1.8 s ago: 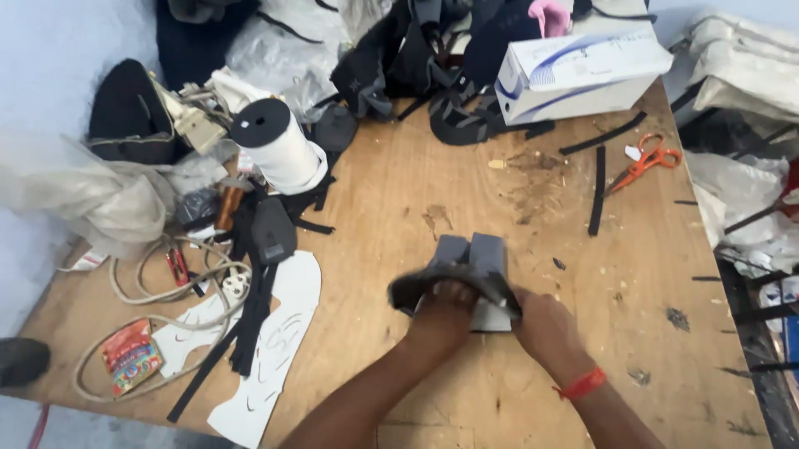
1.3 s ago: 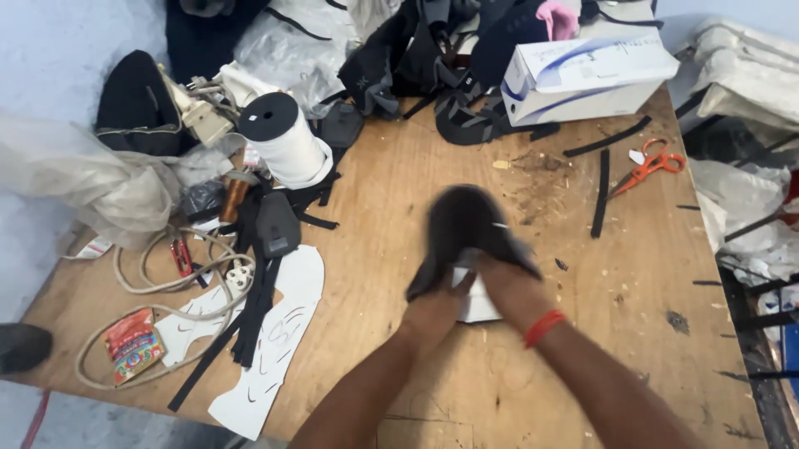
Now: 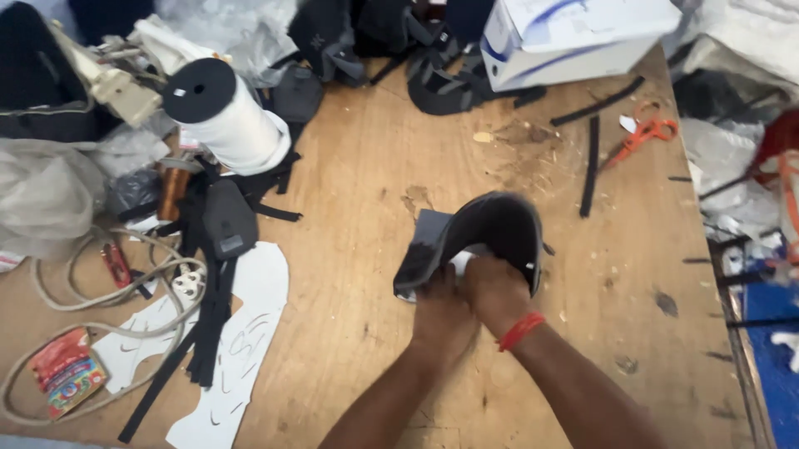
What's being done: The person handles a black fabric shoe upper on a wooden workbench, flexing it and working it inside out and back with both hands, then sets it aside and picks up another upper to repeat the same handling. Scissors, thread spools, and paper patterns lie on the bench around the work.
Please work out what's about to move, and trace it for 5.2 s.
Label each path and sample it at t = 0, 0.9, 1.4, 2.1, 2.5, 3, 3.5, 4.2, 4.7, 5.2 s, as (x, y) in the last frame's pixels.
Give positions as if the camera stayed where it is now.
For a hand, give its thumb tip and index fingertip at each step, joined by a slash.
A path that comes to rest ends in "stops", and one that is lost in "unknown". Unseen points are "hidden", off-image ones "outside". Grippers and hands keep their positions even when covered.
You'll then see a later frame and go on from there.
black and grey shoe upper: (474, 243) (470, 240) (488, 299) (492, 275) (472, 257) (474, 312) (480, 314) (455, 274) (475, 331) (485, 306)
left hand: (473, 296)/(470, 274) (474, 309)/(465, 290) (495, 306)/(497, 283) (490, 330)/(488, 298) (464, 282)/(470, 280) (442, 343)/(462, 318) (440, 332)/(450, 306) (452, 292)/(451, 275) (474, 337)/(484, 311) (460, 344)/(470, 325)
right hand: (471, 264)/(472, 267) (462, 285)/(464, 277) (485, 285)/(471, 275) (483, 296)/(477, 292) (487, 337)/(483, 315) (478, 307)/(468, 283) (487, 320)/(474, 297) (481, 326)/(463, 287) (483, 317)/(463, 298) (502, 320)/(496, 308)

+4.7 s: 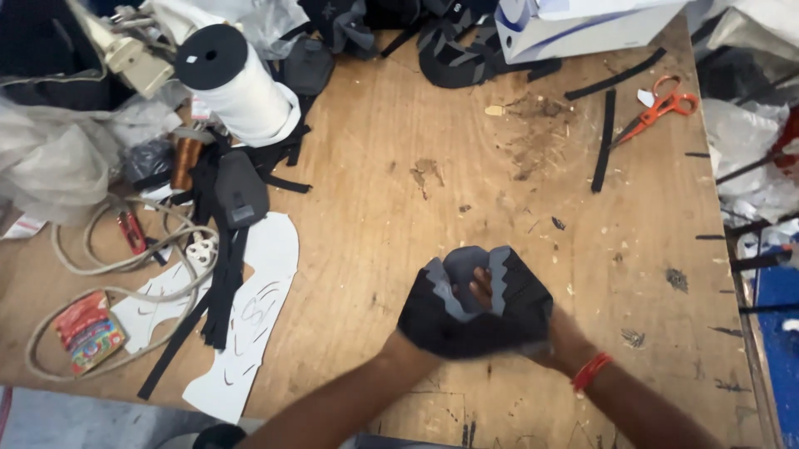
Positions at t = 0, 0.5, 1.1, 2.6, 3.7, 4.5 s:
black and grey shoe upper: (474, 307) (485, 283) (495, 288) (408, 285) (437, 291) (442, 299)
left hand: (472, 313)/(483, 288) (459, 320)/(469, 301) (471, 318)/(493, 290) (415, 302)/(432, 269) (443, 307)/(441, 267) (436, 308)/(439, 286)
right hand: (483, 294)/(464, 275) (501, 297)/(496, 285) (500, 298)/(489, 288) (448, 301)/(447, 289) (449, 334)/(457, 300) (457, 311)/(448, 289)

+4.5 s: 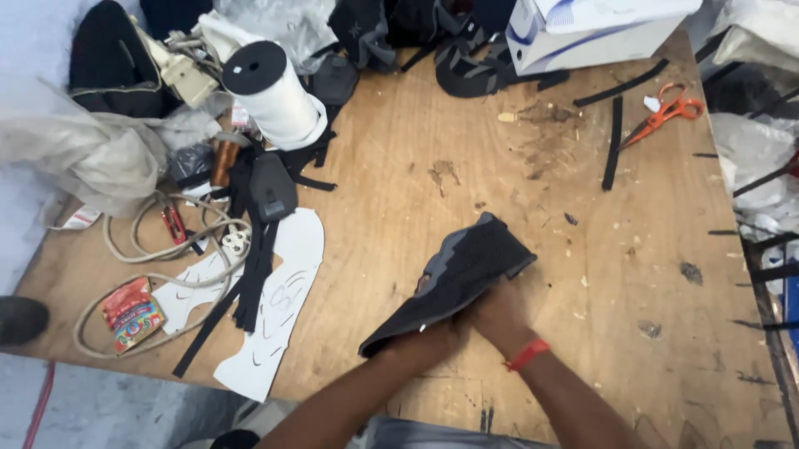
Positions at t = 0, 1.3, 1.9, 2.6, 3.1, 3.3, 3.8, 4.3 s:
black and grey shoe upper: (452, 282) (432, 240) (494, 274) (514, 280) (517, 267) (515, 278) (507, 292) (522, 289)
left hand: (446, 290)/(449, 268) (465, 293)/(433, 239) (463, 303)/(455, 274) (460, 296)/(463, 285) (467, 302)/(469, 288) (470, 306)/(471, 292) (496, 347)/(481, 295) (497, 388)/(497, 319)
right hand: (466, 294)/(458, 273) (476, 302)/(473, 299) (485, 287)/(473, 260) (489, 281)/(484, 258) (517, 258)/(500, 243) (521, 277)/(509, 257) (519, 343)/(490, 317) (514, 296)/(505, 273)

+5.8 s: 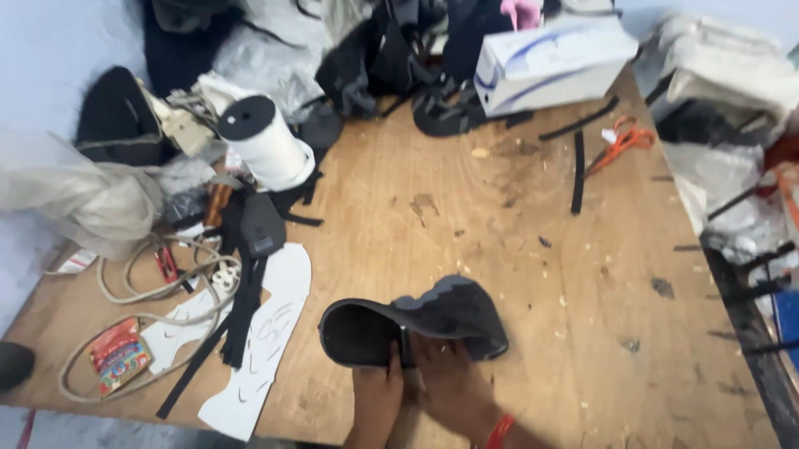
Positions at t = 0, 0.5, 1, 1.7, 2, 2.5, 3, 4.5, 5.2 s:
black and grey shoe upper: (397, 37) (397, 37) (397, 37) outside outside (619, 348) (507, 298) (512, 390) (469, 273)
bunch of black and grey shoe uppers: (352, 72) (352, 72) (352, 72) outside (529, 49) (431, 237) (355, 179) stops
left hand: (396, 351)/(394, 353) (267, 377)/(273, 343) (474, 291)/(475, 299) outside (607, 30)/(599, 27) (426, 258)/(414, 238) unknown

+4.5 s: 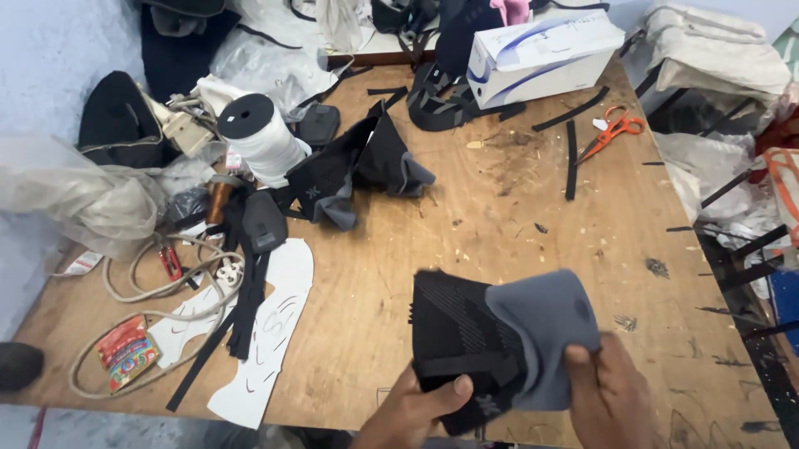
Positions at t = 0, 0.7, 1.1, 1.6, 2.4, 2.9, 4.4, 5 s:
black and grey shoe upper: (499, 349) (460, 254) (472, 258) (478, 267) (456, 266) (475, 234) (481, 280) (455, 244)
left hand: (465, 378)/(479, 355) (467, 324)/(450, 280) (455, 300)/(458, 280) (447, 317)/(452, 296) (474, 315)/(469, 285) (475, 308)/(469, 281) (475, 315)/(476, 303) (446, 278)/(449, 266)
right hand: (568, 346)/(574, 347) (473, 304)/(460, 280) (487, 296)/(478, 267) (480, 297)/(483, 277) (460, 292)/(466, 288) (469, 278)/(472, 281) (463, 306)/(460, 279) (491, 320)/(477, 297)

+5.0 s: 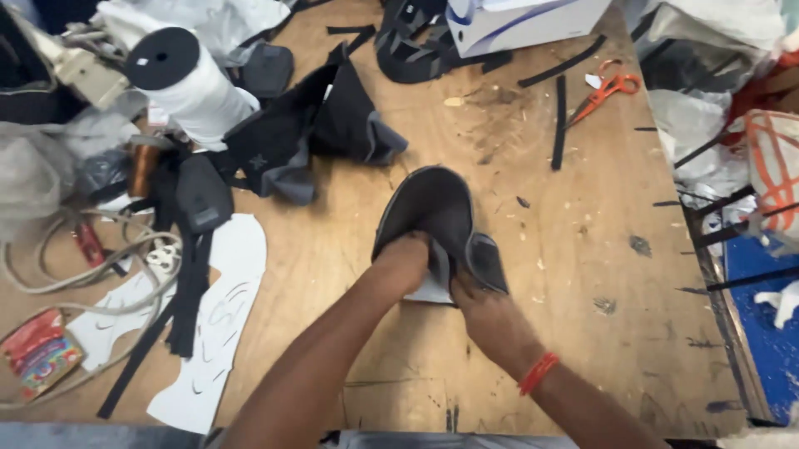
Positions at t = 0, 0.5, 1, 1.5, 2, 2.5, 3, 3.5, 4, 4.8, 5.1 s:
black and grey shoe upper: (437, 231) (440, 279) (446, 274) (442, 286) (449, 285) (455, 284) (465, 275) (435, 266) (371, 276) (402, 276) (417, 268)
left hand: (423, 260)/(427, 244) (423, 328)/(434, 311) (428, 304)/(436, 274) (431, 299)/(449, 270) (423, 342)/(427, 331) (426, 346)/(427, 345) (434, 331)/(443, 315) (467, 311)/(478, 305) (387, 289)/(392, 282) (421, 286)/(427, 268) (440, 272)/(444, 259)
right hand: (472, 308)/(458, 282) (461, 299)/(448, 273) (460, 305)/(449, 271) (467, 304)/(453, 282) (487, 302)/(482, 295) (470, 304)/(465, 292) (483, 311)/(471, 293) (414, 317)/(407, 290) (421, 285)/(413, 276) (460, 305)/(441, 280) (459, 304)/(445, 284)

